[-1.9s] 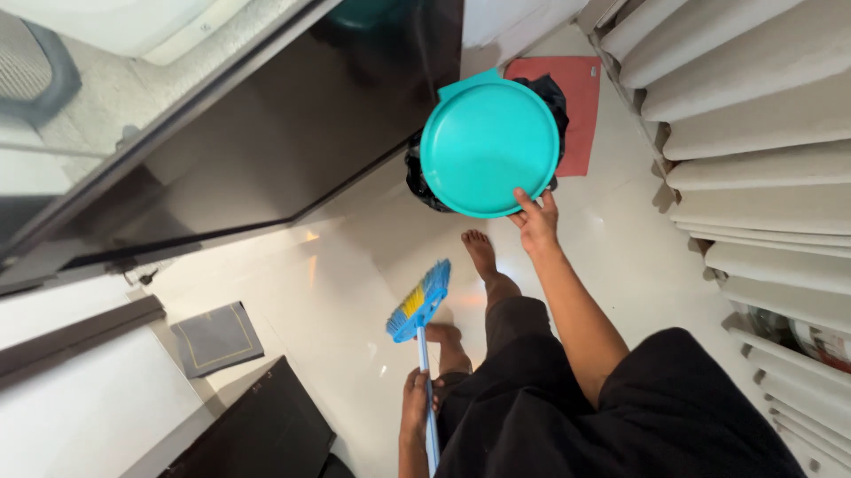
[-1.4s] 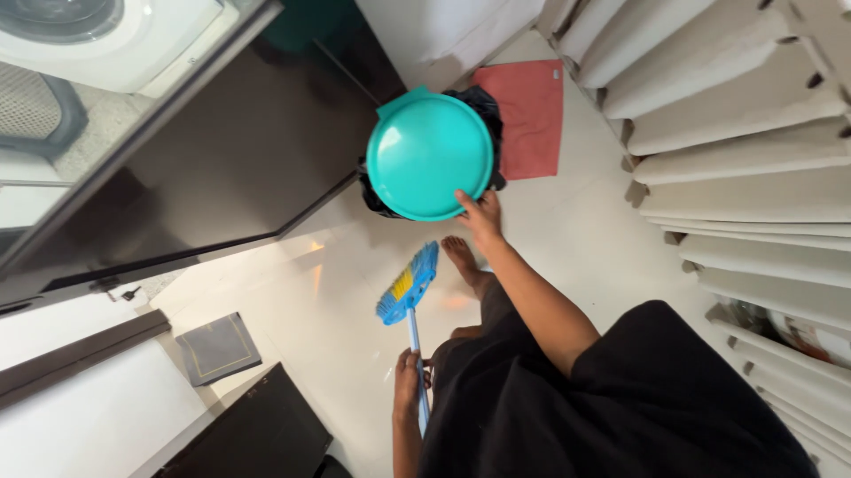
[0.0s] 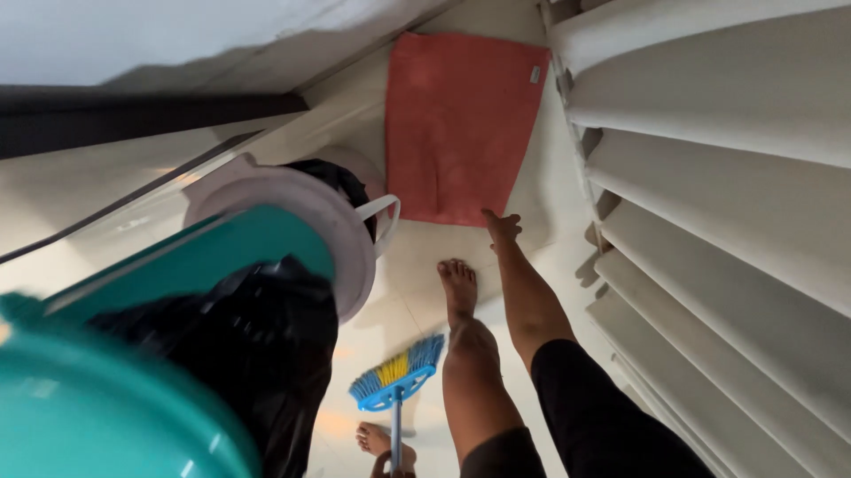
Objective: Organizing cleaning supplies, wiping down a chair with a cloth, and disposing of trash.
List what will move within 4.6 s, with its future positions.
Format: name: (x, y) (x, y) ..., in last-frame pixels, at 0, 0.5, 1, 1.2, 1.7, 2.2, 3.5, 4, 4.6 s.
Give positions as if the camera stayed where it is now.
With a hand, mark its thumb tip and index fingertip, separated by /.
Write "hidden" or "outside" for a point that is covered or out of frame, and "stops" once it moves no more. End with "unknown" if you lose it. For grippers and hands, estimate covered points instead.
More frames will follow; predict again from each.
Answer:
coral red cloth mat: (459, 126) (451, 130) (550, 396) outside outside outside outside outside outside
right hand: (482, 210)/(515, 218) (462, 198)/(465, 195) (506, 452)/(520, 430) outside outside outside outside outside unknown

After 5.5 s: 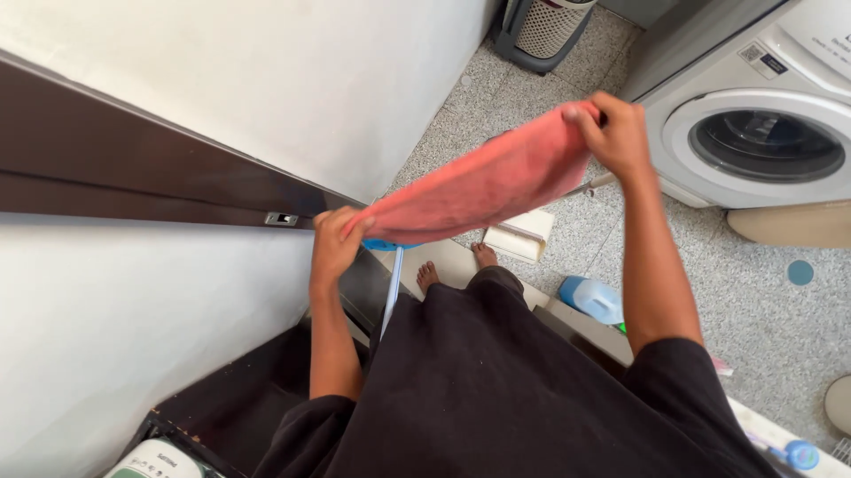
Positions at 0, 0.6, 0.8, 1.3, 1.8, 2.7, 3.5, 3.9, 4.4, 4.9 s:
blue broom with yellow bristle stripe: (395, 279) (487, 230) (522, 225) (561, 197) (486, 227) (486, 238) (404, 331) (377, 365) (378, 361) (374, 353)
coral red cloth mat: (479, 183) (499, 133) (546, 192) (626, 31) (798, 143) outside hidden hidden hidden hidden
left hand: (374, 221)/(365, 223) (514, 162)/(510, 149) (522, 164)/(544, 142) (514, 122)/(516, 94) (492, 233)/(475, 237) (479, 264)/(482, 264) (414, 366)/(416, 354) (384, 404)/(387, 390) (386, 397)/(389, 387) (387, 389)/(389, 382)
right hand: (563, 126)/(583, 134) (537, 172)/(522, 151) (575, 147)/(572, 87) (732, 27)/outside (841, 146)/outside outside (429, 239)/(423, 237) (396, 282)/(392, 279) (397, 293)/(395, 289) (393, 298)/(399, 289)

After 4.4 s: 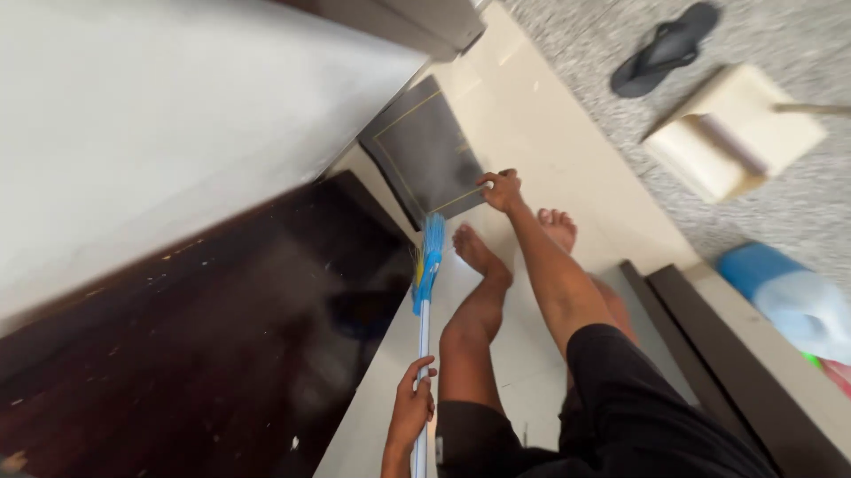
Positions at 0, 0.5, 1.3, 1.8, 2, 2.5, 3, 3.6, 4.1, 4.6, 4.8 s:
blue broom with yellow bristle stripe: (425, 312) (420, 285) (444, 336) (637, 257) (758, 215) outside outside outside (700, 461) outside outside
gray floor mat with yellow border: (425, 151) (423, 149) (778, 292) hidden hidden hidden hidden hidden hidden hidden hidden
left hand: (424, 377)/(432, 359) (427, 350)/(432, 336) (434, 428)/(447, 406) (571, 343)/(593, 340) (666, 298)/(670, 293) outside/(818, 292) outside (802, 240)/(801, 221) (617, 366)/(626, 358) outside outside
right hand: (478, 192)/(476, 183) (465, 189)/(478, 178) (666, 230)/(655, 200) outside outside unknown

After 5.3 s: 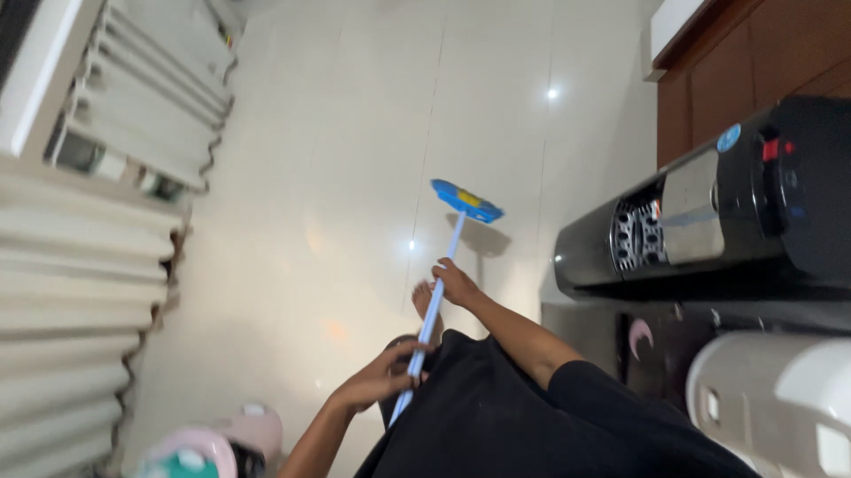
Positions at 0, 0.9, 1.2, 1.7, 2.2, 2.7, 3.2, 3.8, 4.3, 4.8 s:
blue broom with yellow bristle stripe: (441, 279) outside outside outside outside hidden hidden hidden hidden hidden
left hand: (417, 376)/(427, 343) outside outside outside outside outside outside outside outside outside
right hand: (430, 285)/(437, 278) outside outside outside outside outside outside outside outside outside

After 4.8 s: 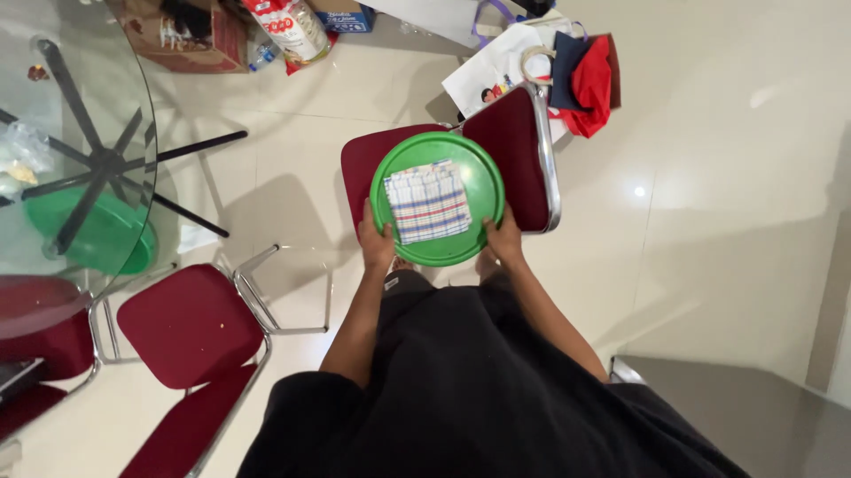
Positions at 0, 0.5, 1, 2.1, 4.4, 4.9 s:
white bucket with green lid: (437, 199) (436, 209) (445, 202) (205, 145) (65, 268) (65, 268)
white checkered cloth: (427, 202) (426, 200) (427, 200) (126, 188) outside (107, 330)
red padded chair with chrome frame: (197, 352) (197, 352) (197, 352) (197, 352) (196, 371) (184, 395)
left hand: (388, 223)/(364, 199) (401, 223)/(379, 214) (398, 221)/(381, 215) (261, 359)/(248, 354) outside outside
right hand: (487, 218)/(502, 198) (458, 227)/(444, 161) (457, 235)/(444, 163) (210, 199)/(205, 181) outside (105, 331)/(76, 339)

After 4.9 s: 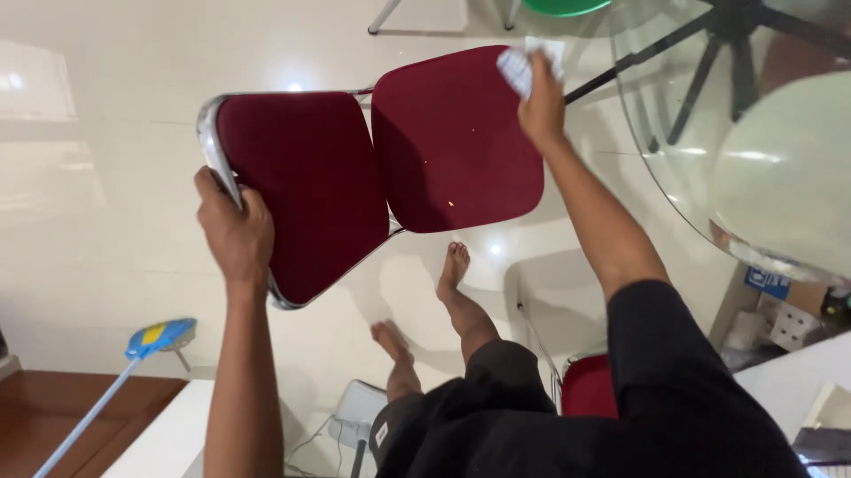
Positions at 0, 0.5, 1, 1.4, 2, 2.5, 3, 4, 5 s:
white checkered cloth: (519, 72) (458, 218) (452, 86) (425, 192) (431, 237) (496, 183) (322, 144) (437, 299) outside
left hand: (240, 189)/(224, 172) (233, 176)/(222, 168) (232, 177)/(216, 163) (224, 178)/(206, 163) (234, 186)/(216, 173) (227, 188)/(214, 180) (230, 180)/(221, 180) (222, 180)/(215, 185) (233, 192)/(230, 187)
right hand: (534, 93)/(531, 50) (461, 240)/(438, 231) (450, 98)/(443, 76) (453, 200)/(426, 187) (443, 243)/(424, 249) (495, 209)/(468, 191) (356, 167)/(332, 142) (447, 300)/(435, 292) outside

